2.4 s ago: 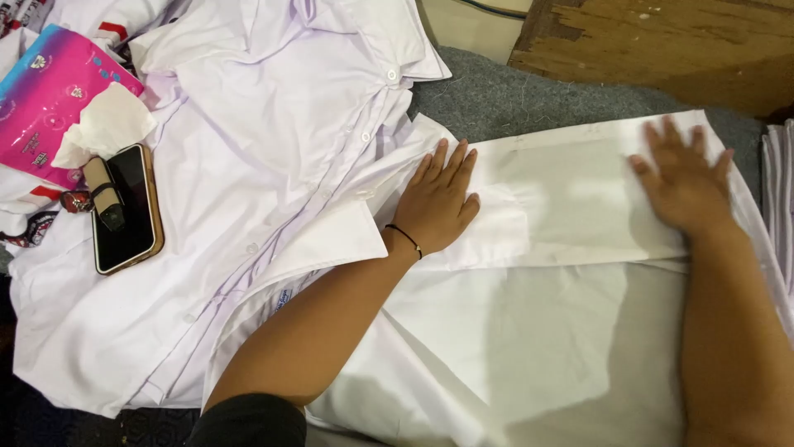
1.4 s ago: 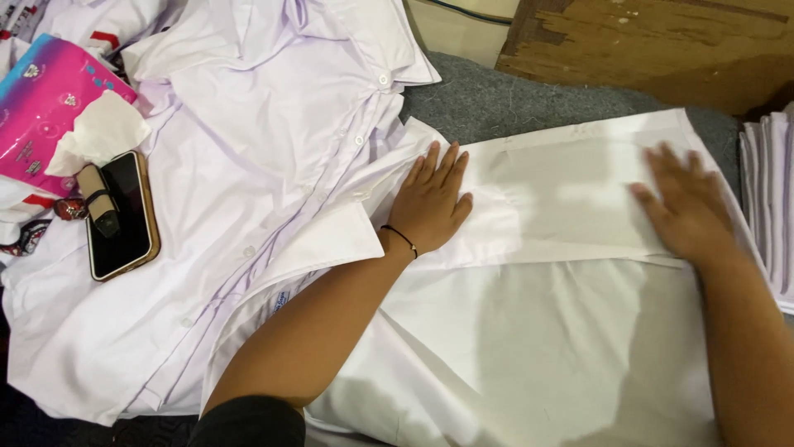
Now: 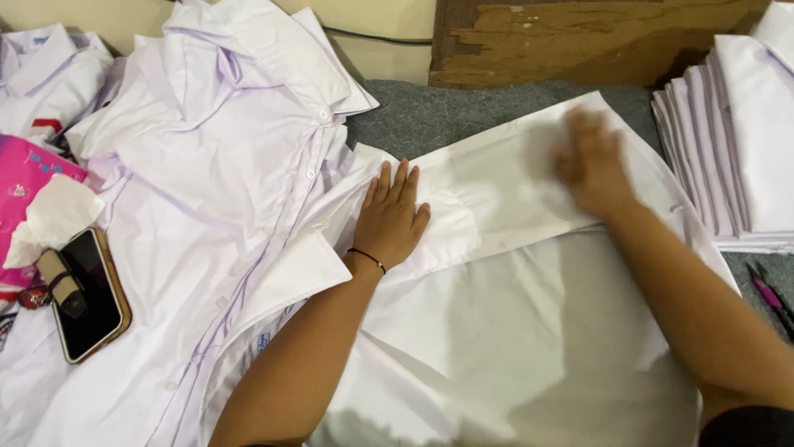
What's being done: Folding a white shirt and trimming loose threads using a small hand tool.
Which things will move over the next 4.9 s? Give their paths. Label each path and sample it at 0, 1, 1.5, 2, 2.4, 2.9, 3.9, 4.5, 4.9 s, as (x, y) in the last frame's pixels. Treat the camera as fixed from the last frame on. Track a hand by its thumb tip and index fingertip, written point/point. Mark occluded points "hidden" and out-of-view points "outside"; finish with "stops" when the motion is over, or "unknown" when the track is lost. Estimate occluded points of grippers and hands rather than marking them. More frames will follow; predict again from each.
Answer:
right hand: (559, 154)/(576, 118) (599, 185)/(602, 157) (598, 186)/(604, 158) (602, 188)/(604, 158) (548, 199)/(539, 184) (431, 247)/(433, 236) (482, 157)/(477, 178) (462, 162)/(456, 129) (524, 134)/(529, 99)

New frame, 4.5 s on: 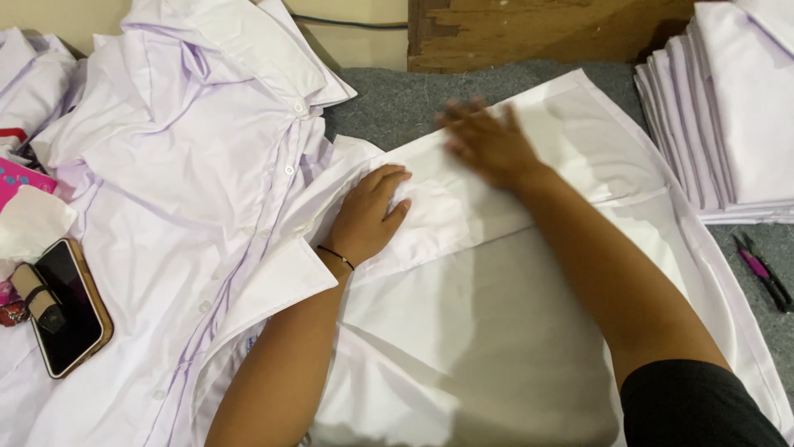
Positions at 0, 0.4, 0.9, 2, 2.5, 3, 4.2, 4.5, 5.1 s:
left hand: (407, 201)/(409, 176) (408, 203)/(410, 175) (410, 203)/(409, 175) (415, 204)/(407, 169) (421, 197)/(418, 169) (449, 219)/(433, 181) (441, 216)/(420, 175) stops
right hand: (447, 147)/(439, 113) (509, 114)/(511, 77) (542, 128)/(550, 91) (452, 199)/(438, 163) (560, 131)/(574, 107) (467, 194)/(456, 156) (478, 117)/(474, 117) (488, 117)/(501, 66) (498, 88)/(493, 82)

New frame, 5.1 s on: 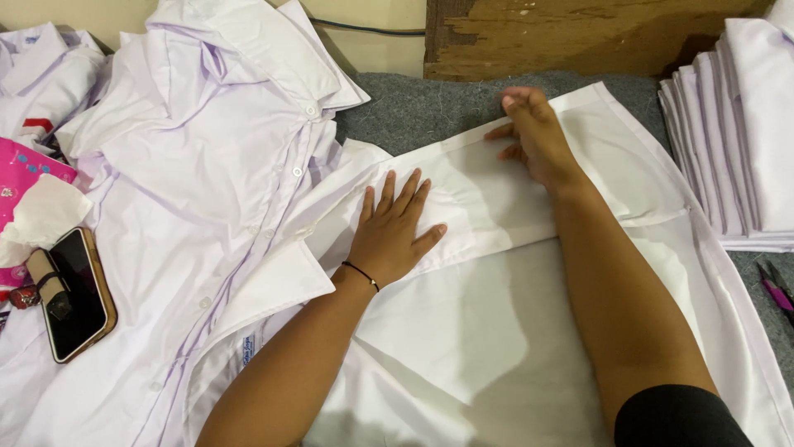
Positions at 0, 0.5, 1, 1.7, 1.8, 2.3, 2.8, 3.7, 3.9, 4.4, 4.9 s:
white collared shirt: (496, 279) (496, 279) (496, 279) (496, 279) (496, 279) (496, 279) (496, 279) (552, 339) (541, 316) (539, 376) (533, 357)
right hand: (509, 100)/(505, 93) (504, 112)/(506, 100) (464, 189)/(455, 155) (597, 144)/(615, 117) (573, 159)/(588, 125) (539, 221)/(535, 185) (709, 302)/(748, 280) outside outside (556, 250)/(557, 189) (552, 152)/(575, 166)

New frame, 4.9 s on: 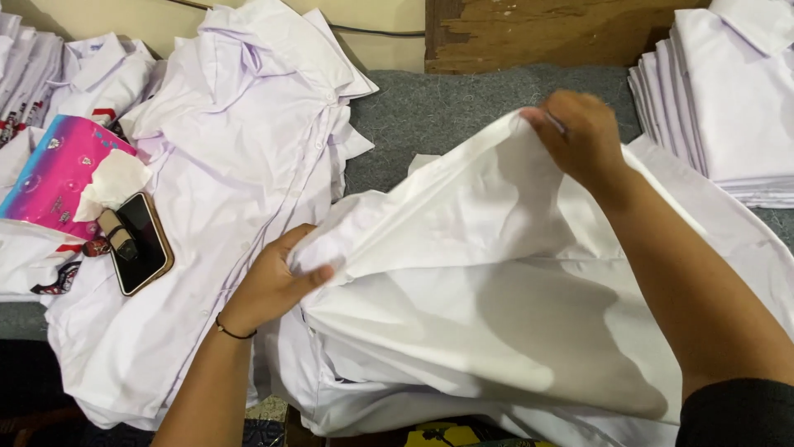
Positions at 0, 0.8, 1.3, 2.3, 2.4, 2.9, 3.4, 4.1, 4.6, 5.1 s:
white collared shirt: (515, 286) (511, 279) (515, 277) (524, 272) stops
left hand: (337, 266)/(339, 244) (337, 236)/(321, 180) (410, 255)/(389, 202) (431, 182)/(403, 153) (426, 180)/(399, 153) (434, 190)/(419, 160) (427, 182)/(409, 161) (437, 192)/(419, 164) (359, 232)/(356, 200) (308, 248)/(301, 233)
right hand: (525, 114)/(545, 127) (472, 154)/(477, 156) (484, 250)/(488, 259) (449, 185)/(446, 165) (450, 185)/(445, 165) (452, 185)/(448, 166) (453, 186)/(449, 165) (453, 186)/(450, 168) (571, 190)/(563, 181) (722, 231)/(755, 209)

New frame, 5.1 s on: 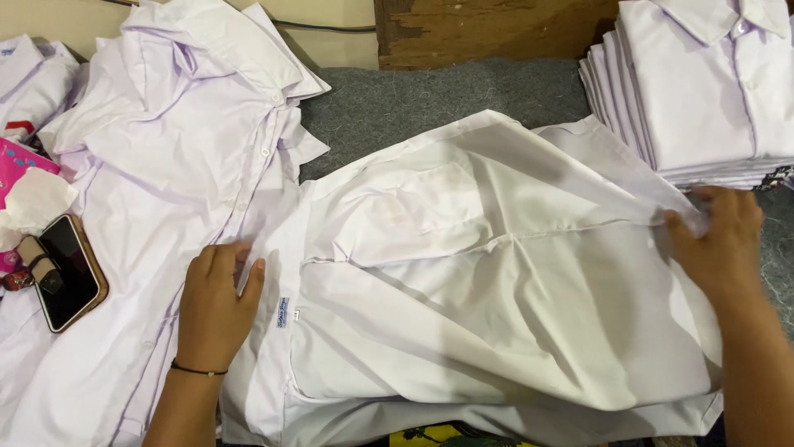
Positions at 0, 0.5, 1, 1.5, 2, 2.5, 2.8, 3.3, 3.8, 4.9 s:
white collared shirt: (478, 273) (486, 276) (477, 276) (467, 276) (471, 271) (466, 259) (457, 253) (454, 254) (457, 258) (472, 269)
pink and black thread snips: hidden hidden hidden (703, 234) (595, 213) (447, 200) (438, 215) (434, 226) (435, 226) (452, 203)
left hand: (257, 265)/(249, 248) (229, 262)/(227, 252) (217, 264)/(207, 241) (410, 246)/(418, 235) (427, 261)/(438, 252) (396, 214)/(398, 217) (393, 207)/(395, 210) (393, 207)/(396, 212) (394, 208)/(397, 214) (329, 130)/(331, 93)
right hand: (670, 219)/(699, 196) (706, 230)/(722, 265) (721, 250)/(720, 234) (714, 250)/(714, 238) (598, 230)/(597, 212) (441, 211)/(435, 196) (432, 223)/(428, 210) (428, 232)/(426, 222) (428, 231)/(426, 222) (448, 207)/(440, 199)

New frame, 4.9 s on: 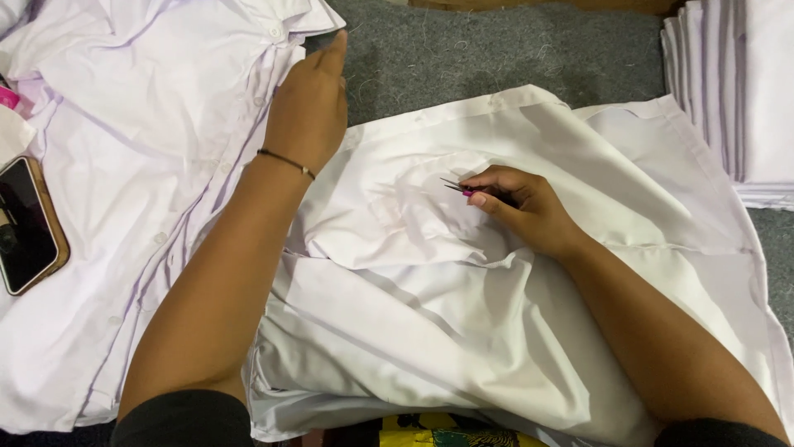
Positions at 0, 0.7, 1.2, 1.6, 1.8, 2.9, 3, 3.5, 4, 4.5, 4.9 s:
white collared shirt: (496, 273) (496, 273) (485, 274) (481, 273) (480, 274) (474, 270) stops
pink and black thread snips: (479, 192) (473, 191) (470, 192) (466, 189) (460, 179) (427, 178) (426, 178) (423, 181) (415, 188) (398, 196) (398, 196)
left hand: (336, 82)/(342, 32) (380, 206)/(374, 190) (371, 184)/(377, 187) (384, 194)/(384, 186) (386, 189)/(385, 188) (383, 177)/(387, 184) (384, 178)/(388, 185) (383, 180)/(388, 187) (366, 156)/(372, 164) (371, 157)/(374, 164) (372, 158)/(375, 166)
right hand: (474, 198)/(464, 186) (470, 196)/(460, 184) (469, 198)/(460, 183) (458, 193)/(453, 180) (447, 182)/(446, 162) (422, 186)/(424, 164) (422, 185)/(424, 164) (421, 183)/(424, 171) (409, 192)/(408, 173) (393, 199)/(390, 185) (394, 197)/(389, 187)

